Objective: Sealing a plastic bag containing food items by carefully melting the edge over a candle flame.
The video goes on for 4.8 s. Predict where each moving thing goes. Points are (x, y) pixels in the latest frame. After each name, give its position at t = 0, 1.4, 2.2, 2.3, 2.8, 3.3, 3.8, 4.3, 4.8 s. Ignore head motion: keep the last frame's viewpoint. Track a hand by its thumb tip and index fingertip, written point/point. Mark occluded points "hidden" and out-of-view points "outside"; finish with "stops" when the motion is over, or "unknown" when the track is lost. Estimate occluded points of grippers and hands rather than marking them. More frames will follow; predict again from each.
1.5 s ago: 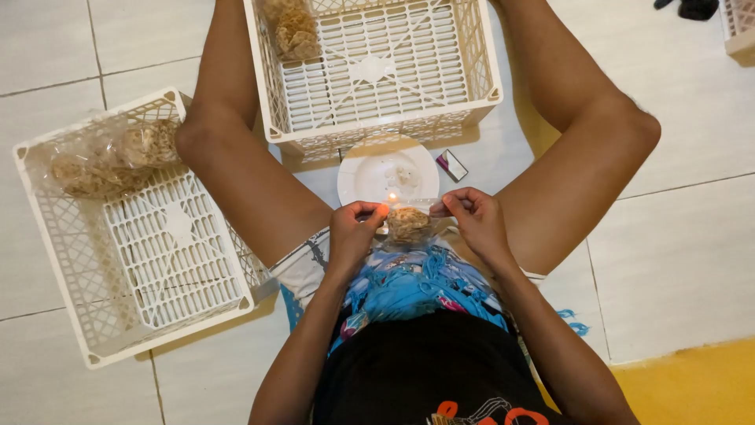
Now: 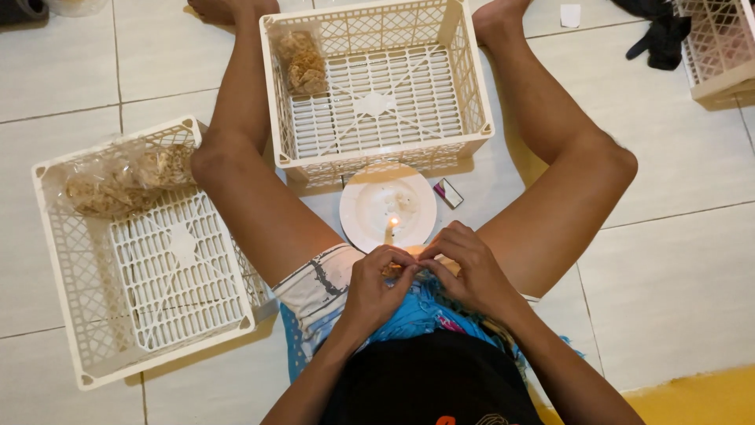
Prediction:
small clear plastic bag of brown snacks: (410, 267) (396, 264) (397, 252) (396, 250) (392, 246) (396, 246) (400, 248) (405, 250) (420, 258)
left hand: (415, 270)/(413, 270) (392, 250)/(388, 237) (380, 233)/(380, 237) (379, 231)/(380, 236) (370, 227)/(373, 230) (376, 228)/(376, 230) (382, 230)/(382, 232) (390, 234)/(388, 237) (409, 247)/(407, 252)
right hand: (420, 262)/(421, 262) (409, 254)/(407, 255) (404, 237)/(407, 241) (402, 235)/(406, 239) (399, 230)/(402, 233) (404, 229)/(405, 231) (410, 229)/(411, 233) (417, 233)/(418, 236) (433, 249)/(434, 249)

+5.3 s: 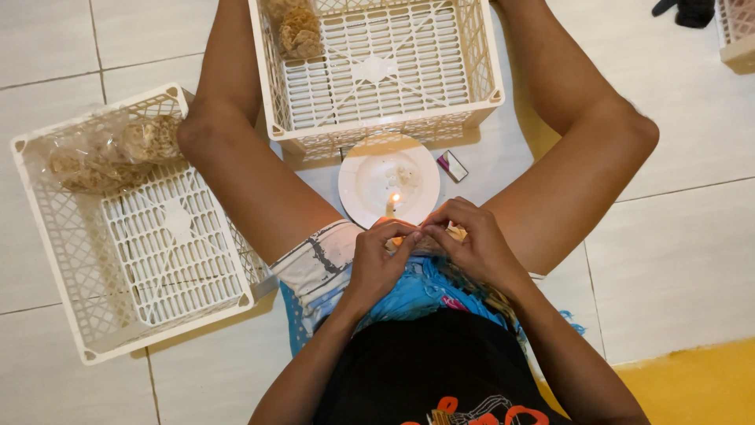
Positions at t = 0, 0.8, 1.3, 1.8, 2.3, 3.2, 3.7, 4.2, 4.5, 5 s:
small clear plastic bag of brown snacks: (425, 241) (427, 242) (425, 242) (415, 238) (406, 231) (413, 232) (409, 225) (404, 223) (404, 228) (401, 237)
left hand: (419, 233)/(423, 236) (419, 235)/(422, 238) (416, 232)/(418, 237) (399, 230)/(400, 232) (383, 222)/(386, 221) (396, 219)/(389, 219) (387, 213)/(385, 213) (378, 214)/(378, 212) (376, 224)/(376, 222) (375, 244)/(376, 240)
right hand: (427, 231)/(424, 226) (428, 225)/(423, 214) (427, 233)/(428, 231) (426, 231)/(425, 224) (430, 215)/(433, 207) (422, 209)/(422, 213) (418, 192)/(417, 204) (410, 191)/(409, 202) (405, 197)/(406, 206) (403, 212)/(405, 221)

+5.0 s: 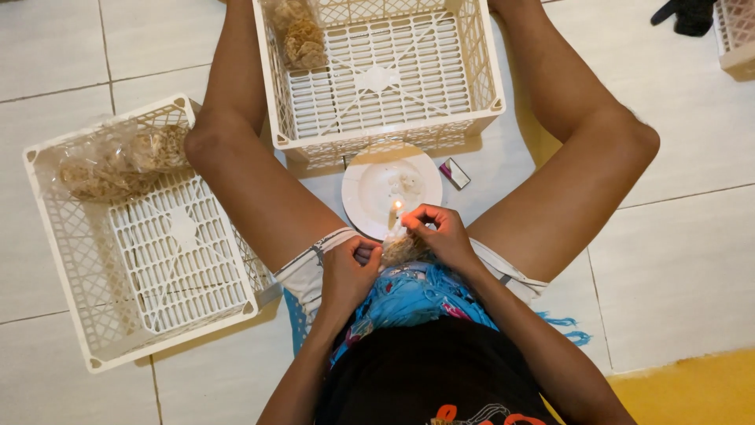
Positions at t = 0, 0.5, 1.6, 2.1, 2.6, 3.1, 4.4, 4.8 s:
small clear plastic bag of brown snacks: (402, 247) (402, 250) (397, 238) (394, 237) (392, 234) (386, 232) (398, 229) (404, 233)
left hand: (377, 254)/(378, 250) (395, 244)/(390, 247) (376, 236)/(372, 227) (368, 231)/(367, 224) (361, 229)/(362, 224) (352, 229)/(351, 223) (368, 215)/(365, 211) (376, 219)/(375, 216)
right hand: (405, 222)/(407, 231) (405, 230)/(406, 240) (416, 222)/(414, 216) (413, 216)/(413, 212) (414, 216)/(413, 212) (401, 212)/(405, 210) (423, 207)/(424, 206) (434, 213)/(436, 213)

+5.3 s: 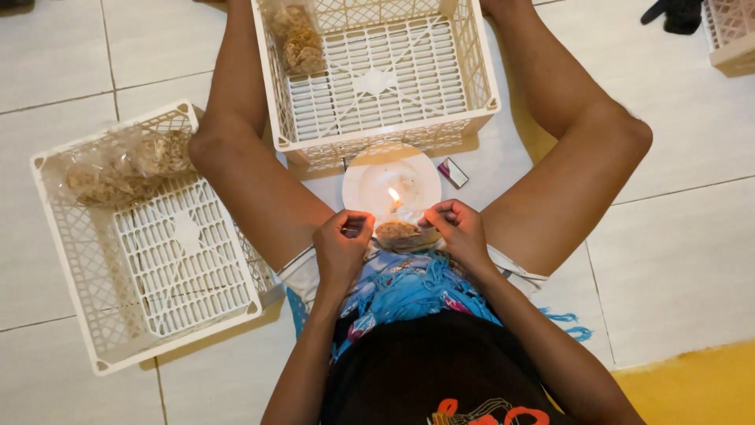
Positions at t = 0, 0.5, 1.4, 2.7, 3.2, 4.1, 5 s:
small clear plastic bag of brown snacks: (401, 233) (390, 231) (403, 226) (411, 251) (411, 257) (413, 255) (411, 238)
left hand: (372, 223)/(369, 221) (356, 227)/(356, 225) (372, 217)/(371, 215) (410, 255)/(411, 248) (414, 259)/(411, 248) (405, 253)/(405, 254) (402, 229)/(400, 229)
right hand: (425, 213)/(428, 214) (411, 208)/(413, 210) (429, 204)/(431, 203) (416, 251)/(418, 253) (422, 255)/(421, 256) (420, 250)/(420, 248) (420, 214)/(417, 216)

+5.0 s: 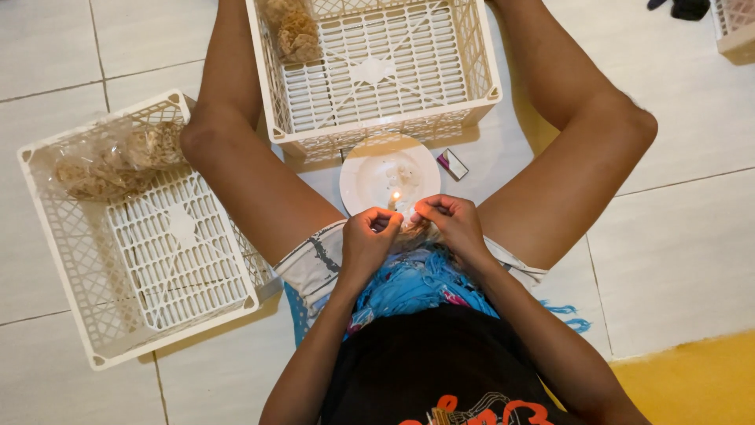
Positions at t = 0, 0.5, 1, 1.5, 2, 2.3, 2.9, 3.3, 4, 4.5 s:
small clear plastic bag of brown snacks: (409, 231) (406, 228) (403, 228) (401, 236) (410, 239) (408, 242) (404, 237) (393, 230) (388, 226) (392, 223)
left hand: (400, 222)/(398, 222) (393, 211)/(392, 213) (388, 214)/(389, 214) (388, 226)/(388, 227) (401, 235)/(401, 235) (402, 236)/(400, 236) (391, 225)/(390, 225) (369, 230)/(368, 229) (355, 230)/(355, 219) (360, 220)/(354, 206)
right hand: (419, 208)/(415, 210) (410, 200)/(405, 200) (405, 199)/(402, 200) (406, 212)/(403, 214) (411, 222)/(410, 219) (415, 228)/(413, 231) (407, 217)/(405, 218) (401, 210)/(401, 210) (398, 202)/(400, 202) (403, 197)/(406, 194)

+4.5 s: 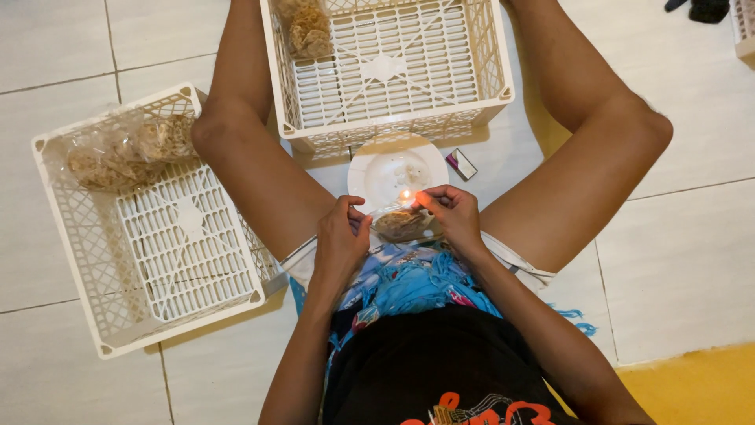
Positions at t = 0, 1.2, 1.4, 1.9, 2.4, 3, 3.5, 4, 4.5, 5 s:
small clear plastic bag of brown snacks: (401, 223) (423, 218) (424, 222) (418, 230) (419, 242) (417, 242) (400, 229) (391, 220) (383, 214) (392, 214)
left hand: (369, 219)/(364, 204) (393, 209)/(382, 194) (395, 211)/(387, 200) (403, 234)/(406, 231) (419, 246)/(417, 240) (413, 240)/(411, 242) (381, 231)/(384, 226) (364, 211)/(366, 209) (357, 208)/(350, 204) (368, 204)/(348, 203)
right hand: (413, 197)/(416, 194) (449, 199)/(451, 199) (451, 210)/(452, 207) (427, 235)/(426, 222) (422, 239)/(424, 239) (421, 235)/(423, 236) (418, 220)/(416, 218) (413, 206)/(416, 207) (415, 204)/(415, 204) (420, 200)/(421, 198)

